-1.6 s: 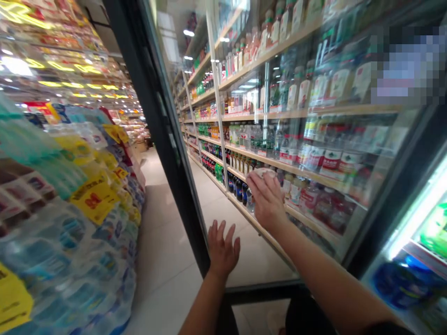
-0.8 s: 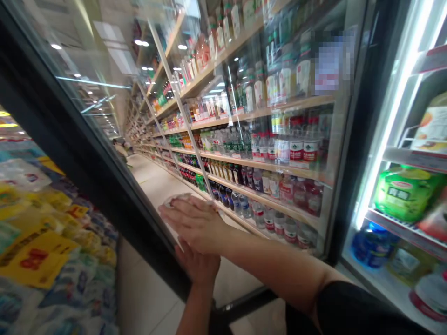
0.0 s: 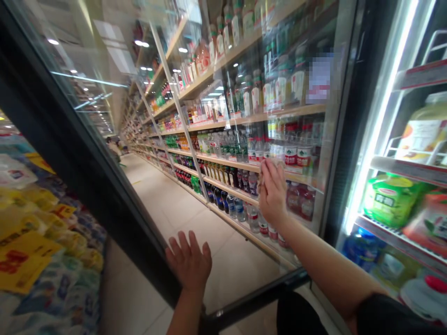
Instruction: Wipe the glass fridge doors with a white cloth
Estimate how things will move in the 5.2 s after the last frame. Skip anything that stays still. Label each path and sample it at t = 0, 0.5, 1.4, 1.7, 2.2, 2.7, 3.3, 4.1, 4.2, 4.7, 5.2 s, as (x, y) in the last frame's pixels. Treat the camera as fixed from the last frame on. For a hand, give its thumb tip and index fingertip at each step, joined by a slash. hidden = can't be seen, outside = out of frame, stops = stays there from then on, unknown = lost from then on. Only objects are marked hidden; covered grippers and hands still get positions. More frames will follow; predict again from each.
white cloth: (270, 172) (290, 185) (238, 205) (226, 209) (214, 205) (201, 199) (230, 191) (240, 188) (221, 177) (211, 193) (221, 201)
black-framed glass fridge door: (206, 135) (207, 134) (215, 133) (215, 133) (211, 131) (211, 131) (209, 125) (211, 120) stops
left hand: (204, 241)/(192, 233) (205, 241)/(192, 234) (253, 239)/(249, 217) (233, 221)/(235, 209) (222, 218)/(224, 204) (215, 209)/(210, 195) (235, 201)/(240, 184) (240, 200)/(248, 185) (228, 192)/(234, 175) (220, 207)/(225, 192) (230, 215)/(234, 199)
right hand: (262, 188)/(259, 169) (285, 193)/(281, 178) (256, 216)/(251, 195) (254, 206)/(259, 189) (255, 208)/(261, 190) (255, 208)/(261, 191) (254, 209)/(256, 192) (255, 207)/(263, 191) (258, 204)/(265, 187) (263, 195)/(272, 177) (263, 195)/(272, 178)

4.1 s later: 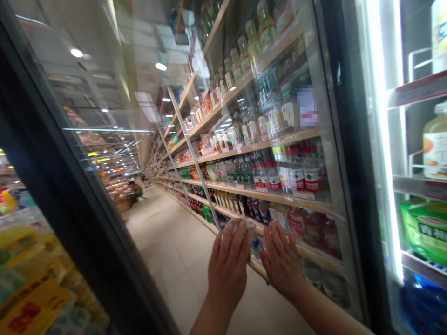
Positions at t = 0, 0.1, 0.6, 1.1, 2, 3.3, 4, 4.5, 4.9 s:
white cloth: (239, 230) (217, 220) (209, 237) (221, 246) (231, 224) (208, 210) (217, 207) (186, 184) (186, 204)
left hand: (241, 245)/(247, 227) (226, 236)/(229, 217) (220, 254)/(222, 237) (232, 264)/(234, 244) (233, 236)/(239, 217) (220, 231)/(226, 212) (225, 225)/(235, 206) (208, 208)/(211, 184) (202, 227)/(205, 206)
right hand: (262, 251)/(266, 231) (265, 246)/(268, 226) (270, 234)/(275, 214) (269, 234)/(275, 215) unknown

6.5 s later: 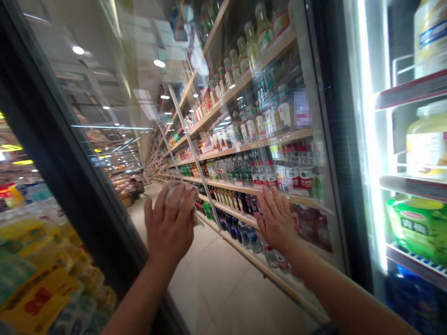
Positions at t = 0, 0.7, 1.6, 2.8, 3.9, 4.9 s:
white cloth: (181, 195) (220, 237) (228, 226) (229, 227) (290, 198) (241, 221)
black-framed glass fridge door: (207, 156) (206, 158) (207, 158) (203, 160) (203, 160) (217, 169)
left hand: (196, 215)/(199, 196) (220, 255)/(233, 242) (241, 275)/(231, 229) (203, 248)/(197, 233) (211, 251)/(197, 238) (213, 252)/(199, 239)
right hand: (257, 213)/(258, 194) (257, 214)/(257, 194) (238, 253)/(230, 230) (224, 241)/(216, 222) (281, 216)/(289, 194) (238, 235)/(233, 212)

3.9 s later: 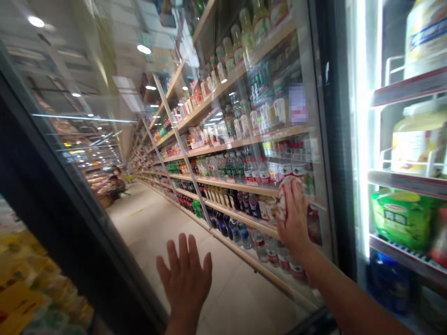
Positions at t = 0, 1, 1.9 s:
white cloth: (288, 194) (239, 218) (220, 229)
black-framed glass fridge door: (197, 154) (212, 164) (217, 166)
right hand: (279, 211)/(287, 189) (235, 232)/(232, 209) (218, 245)/(203, 228)

